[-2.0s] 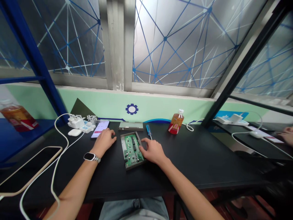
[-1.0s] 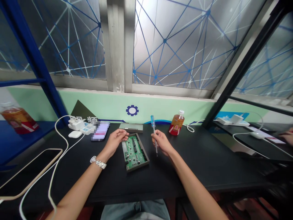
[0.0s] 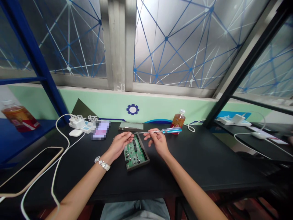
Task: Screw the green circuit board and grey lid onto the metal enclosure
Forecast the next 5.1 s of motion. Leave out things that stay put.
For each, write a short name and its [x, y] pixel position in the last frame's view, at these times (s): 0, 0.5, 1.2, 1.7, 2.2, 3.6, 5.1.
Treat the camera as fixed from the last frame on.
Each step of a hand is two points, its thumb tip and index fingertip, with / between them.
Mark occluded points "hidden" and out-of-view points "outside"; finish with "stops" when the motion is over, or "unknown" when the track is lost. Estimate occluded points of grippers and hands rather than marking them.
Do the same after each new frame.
blue-handled screwdriver: [162, 131] [156, 118] [138, 112] stops
left hand: [132, 134]/[132, 135] [134, 134]/[134, 135] [136, 133]/[137, 134] [135, 133]/[136, 134] [135, 133]/[135, 134] [137, 131]/[138, 132] [138, 130]/[136, 128]
right hand: [151, 132]/[150, 132] [146, 122]/[145, 125] [137, 125]/[137, 126] [137, 125]/[137, 126] [136, 126]/[137, 128] [135, 124]/[134, 125] [134, 124]/[135, 125]

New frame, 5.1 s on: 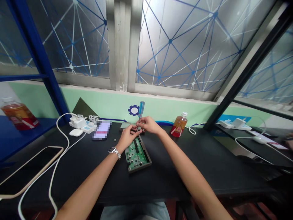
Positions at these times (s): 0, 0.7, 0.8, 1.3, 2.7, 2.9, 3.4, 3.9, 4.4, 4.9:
left hand: [141, 132]/[138, 129] [139, 132]/[139, 132] [139, 132]/[140, 132] [140, 133]/[139, 132] [139, 132]/[142, 134] [139, 133]/[140, 131] [132, 136]/[133, 137] [132, 134]/[131, 136] [118, 136]/[117, 137] [118, 139]/[119, 140]
right hand: [137, 125]/[137, 126] [134, 125]/[137, 125] [134, 126]/[135, 124] [137, 126]/[138, 126] [138, 120]/[135, 117] [138, 119]/[137, 118] [138, 119]/[142, 118] [138, 119]/[143, 118] [140, 115]/[143, 116] [141, 114]/[142, 115]

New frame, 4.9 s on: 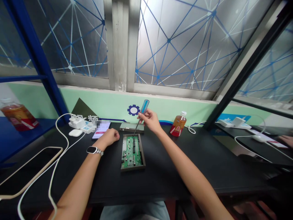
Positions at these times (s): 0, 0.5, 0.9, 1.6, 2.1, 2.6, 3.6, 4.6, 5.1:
blue-handled screwdriver: [142, 114] [143, 114] [144, 115] [146, 114] [145, 114] [145, 113] [144, 113] [143, 113] [131, 111]
left hand: [117, 139]/[118, 140] [128, 133]/[127, 133] [129, 133]/[128, 133] [129, 136]/[128, 137] [129, 136]/[129, 137] [130, 135]/[129, 137] [131, 136]/[130, 137] [130, 135]/[129, 137] [129, 135]/[128, 137]
right hand: [139, 114]/[141, 115] [141, 112]/[143, 113] [143, 112]/[144, 113] [144, 111]/[145, 112] [142, 112]/[145, 112] [143, 111]/[145, 112] [139, 112]/[143, 112] [138, 111]/[142, 112] [127, 112]/[132, 114]

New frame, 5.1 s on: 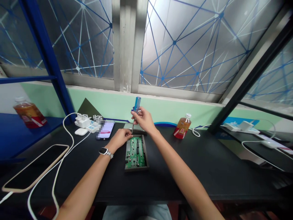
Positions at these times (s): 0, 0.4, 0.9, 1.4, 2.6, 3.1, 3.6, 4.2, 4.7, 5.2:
left hand: [133, 136]/[131, 138] [132, 134]/[132, 136] [132, 135]/[132, 136] [132, 135]/[132, 136] [134, 132]/[134, 131] [136, 130]/[132, 131] [134, 131]/[134, 131] [136, 133]/[133, 132] [136, 131]/[133, 133] [135, 131]/[135, 134]
right hand: [132, 113]/[137, 114] [133, 115]/[138, 117] [132, 116]/[136, 118] [132, 116]/[135, 117] [132, 123]/[131, 122] [131, 122]/[133, 123] [130, 124]/[129, 122] [130, 124]/[131, 124] [129, 123]/[133, 124] [130, 124]/[129, 122]

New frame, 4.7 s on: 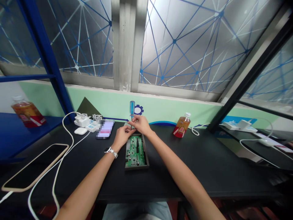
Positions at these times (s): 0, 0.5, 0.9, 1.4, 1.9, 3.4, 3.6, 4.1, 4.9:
blue-handled screwdriver: [132, 114] [132, 114] [133, 114] [134, 114] [130, 114] [135, 115] [133, 116] [134, 115] [149, 108]
left hand: [136, 131]/[133, 132] [135, 130]/[135, 133] [136, 131]/[134, 129] [135, 130]/[133, 130] [133, 130]/[133, 132] [130, 134]/[132, 136] [130, 134]/[131, 136] [131, 134]/[132, 136] [135, 136]/[132, 133]
right hand: [129, 123]/[133, 123] [131, 123]/[129, 121] [130, 124]/[132, 124] [129, 122]/[133, 122] [130, 122]/[129, 121] [131, 118]/[131, 119] [131, 120]/[128, 119] [130, 119]/[136, 120] [148, 104]/[147, 109]

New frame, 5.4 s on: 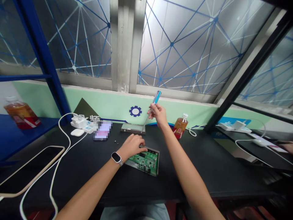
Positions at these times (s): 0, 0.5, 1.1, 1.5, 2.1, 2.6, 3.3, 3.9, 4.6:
blue-handled screwdriver: [153, 107] [148, 110] [133, 120] [136, 117] [147, 114] [146, 113] [146, 112] [146, 111] [137, 116]
metal enclosure with green circuit board: [142, 159] [138, 151] [138, 152] stops
small screw: [118, 144] [118, 144] [118, 144] [122, 137] [132, 135] [132, 135] [133, 134] [135, 134] hidden
left hand: [147, 150]/[144, 147] [132, 144]/[133, 134] [124, 129]/[124, 130] [125, 128]/[124, 130] [133, 138]/[132, 137] [132, 135]/[131, 136] [135, 134]/[135, 136] [137, 136]/[136, 136] [130, 137]/[134, 138]
right hand: [152, 103]/[150, 108] [146, 107]/[147, 110] [129, 119]/[131, 121] [133, 116]/[135, 118] [145, 112]/[146, 113] [144, 111]/[145, 113] [143, 110]/[144, 111] [144, 110]/[144, 112] [135, 118]/[137, 119]

